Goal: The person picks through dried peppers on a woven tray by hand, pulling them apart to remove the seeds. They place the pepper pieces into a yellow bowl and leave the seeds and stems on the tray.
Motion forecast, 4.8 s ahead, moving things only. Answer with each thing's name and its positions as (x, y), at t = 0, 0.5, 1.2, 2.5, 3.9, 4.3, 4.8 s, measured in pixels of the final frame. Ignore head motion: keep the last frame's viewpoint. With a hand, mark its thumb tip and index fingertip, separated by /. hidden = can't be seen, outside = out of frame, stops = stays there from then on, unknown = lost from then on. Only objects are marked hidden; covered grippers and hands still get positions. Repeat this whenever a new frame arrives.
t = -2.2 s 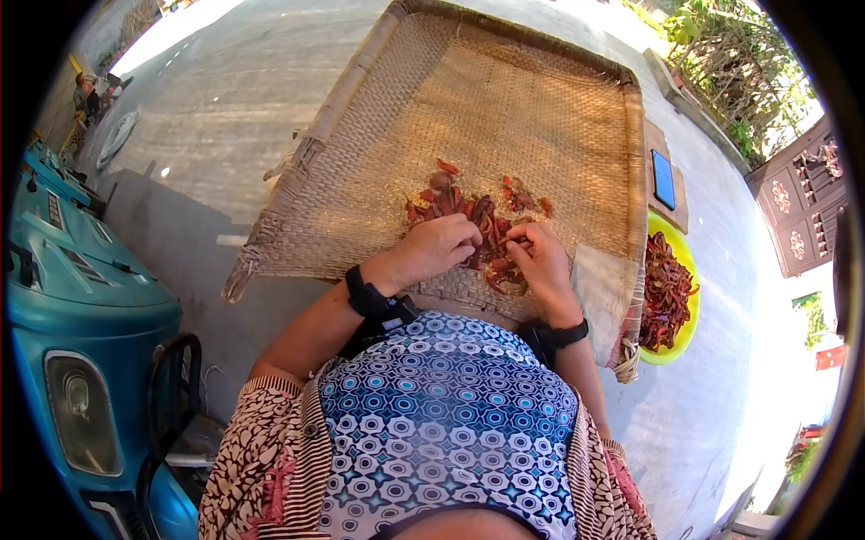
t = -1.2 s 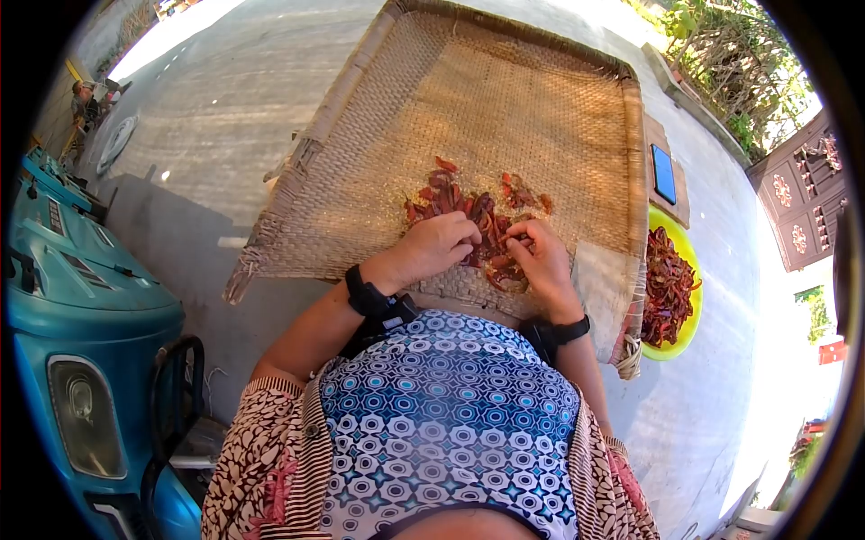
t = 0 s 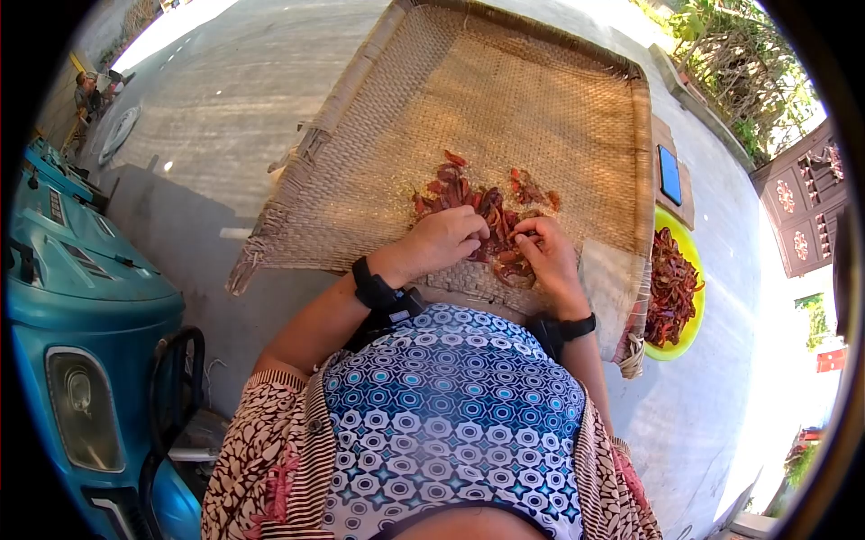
thin curled dried pepper: (530, 238) (530, 236) (529, 237) (530, 236) (622, 195) hidden hidden
left hand: (476, 244)/(482, 236) (477, 244)/(482, 236) (476, 245)/(482, 235) (473, 253)/(480, 240) (487, 235)/(490, 222) (484, 255)/(490, 245) (483, 223)/(482, 216)
right hand: (518, 240)/(520, 230) (518, 239)/(520, 231) (519, 239)/(518, 232) (517, 237)/(517, 231) (617, 211)/(611, 204) (638, 232)/(631, 221) (517, 251)/(518, 240)

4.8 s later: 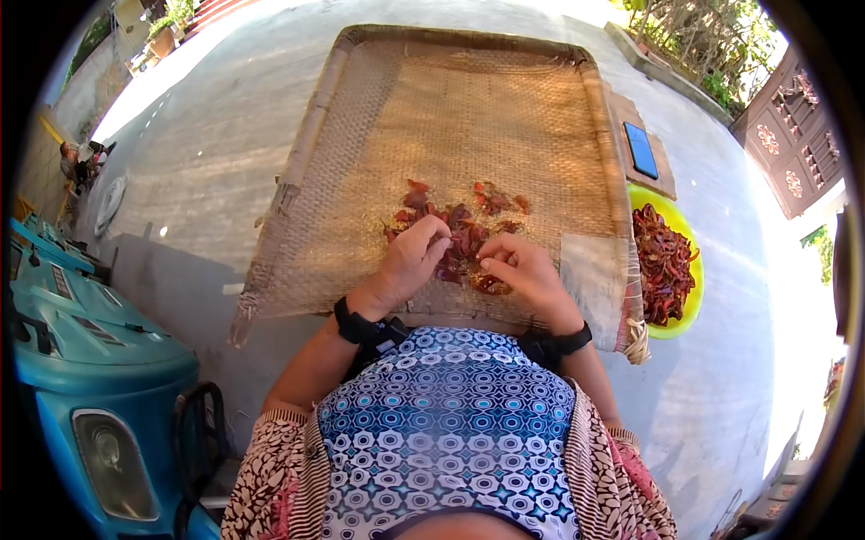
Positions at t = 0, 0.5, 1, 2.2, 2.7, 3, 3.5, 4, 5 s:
short red pepper piece: hidden hidden (472, 251) (462, 245) (547, 212) hidden hidden hidden hidden
small dark pepper piece: hidden hidden hidden hidden hidden hidden hidden (459, 250) (536, 216)
left hand: (448, 244)/(445, 237) (452, 248)/(452, 239) (453, 251)/(457, 239) (457, 259)/(461, 235) (431, 232)/(433, 215) (434, 244)/(433, 233) (437, 248)/(441, 233) (453, 251)/(454, 238) (438, 244)/(432, 219)
right hand: (486, 263)/(487, 252) (622, 219)/(610, 209) (486, 260)/(483, 257) (467, 251)/(466, 246) (571, 212)/(561, 211) (641, 227)/(629, 216) (509, 234)/(500, 233) (464, 261)/(462, 254) (550, 224)/(545, 222)

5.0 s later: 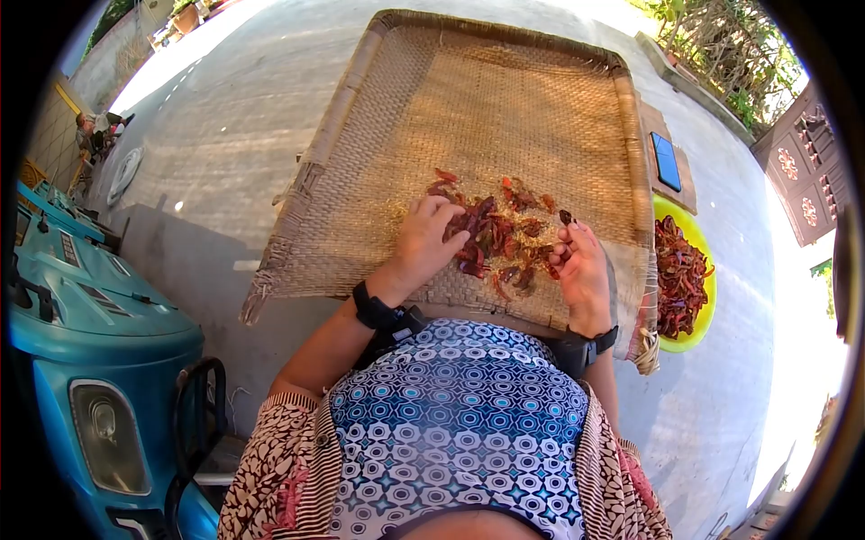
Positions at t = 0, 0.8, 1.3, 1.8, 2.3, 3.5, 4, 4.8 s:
small dark pepper piece: (565, 217) (594, 220) (589, 225) stops
dark red dried pepper: hidden hidden hidden (481, 227) (511, 237) (504, 254) (500, 254) (489, 251)
left hand: (464, 236)/(460, 211) (466, 246)/(462, 218) (464, 244)/(465, 227) (470, 237)/(471, 225) (481, 253)/(483, 238) (473, 243)/(475, 234) (473, 242)/(476, 229) (479, 251)/(482, 240)
right hand: (577, 226)/(572, 224) (598, 228)/(588, 226) (605, 229)/(598, 227) (573, 224)/(565, 217) (511, 244)/(509, 246) (512, 241)/(504, 241) (506, 245)/(499, 244) (496, 253)/(491, 248)

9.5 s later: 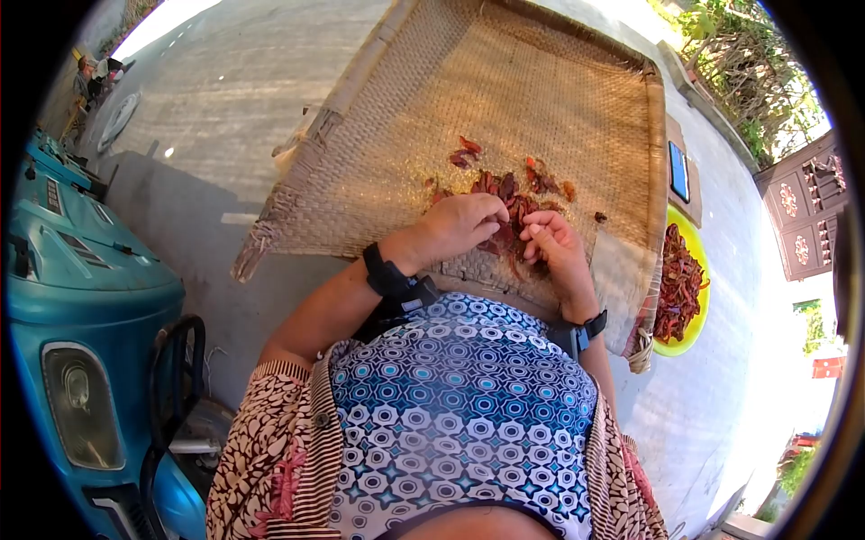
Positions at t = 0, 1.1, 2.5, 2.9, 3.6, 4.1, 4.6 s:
curved red dried pepper: hidden hidden (504, 216) (494, 225) (620, 214) (630, 226) (627, 225)
left hand: (496, 229)/(502, 218) (475, 211)/(485, 201) (496, 224)/(504, 215) (500, 236)/(507, 227) (492, 224)/(495, 216) (490, 223)/(492, 218) (486, 215)/(489, 205)
right hand: (533, 226)/(525, 220) (571, 218)/(561, 216) (525, 234)/(517, 227) (532, 230)/(527, 230) (627, 227)/(619, 223) stops

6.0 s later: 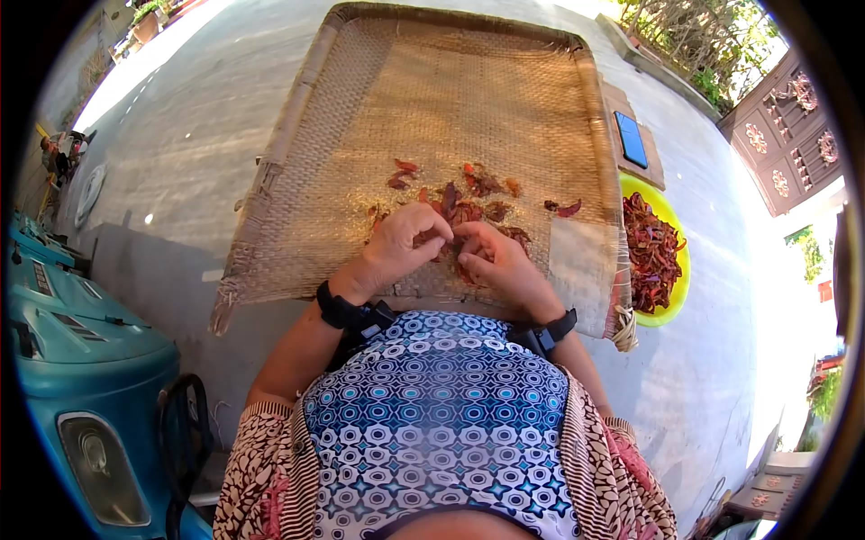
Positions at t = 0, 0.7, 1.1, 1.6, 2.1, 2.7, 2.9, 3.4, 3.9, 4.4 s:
dark purple dried pepper: (435, 238) (441, 247) (453, 244) (501, 206) (517, 201) (520, 201) (522, 204) (497, 211) stops
left hand: (441, 241)/(445, 236) (444, 258)/(452, 247) (444, 244)/(448, 236) (440, 250)/(444, 242) stops
right hand: (464, 258)/(459, 243) (461, 255)/(461, 251) (463, 250)/(465, 250) (517, 215)/(510, 218) (532, 211)/(526, 212) (535, 214)/(529, 214) (535, 215)/(529, 213) (513, 221)/(508, 216) stops

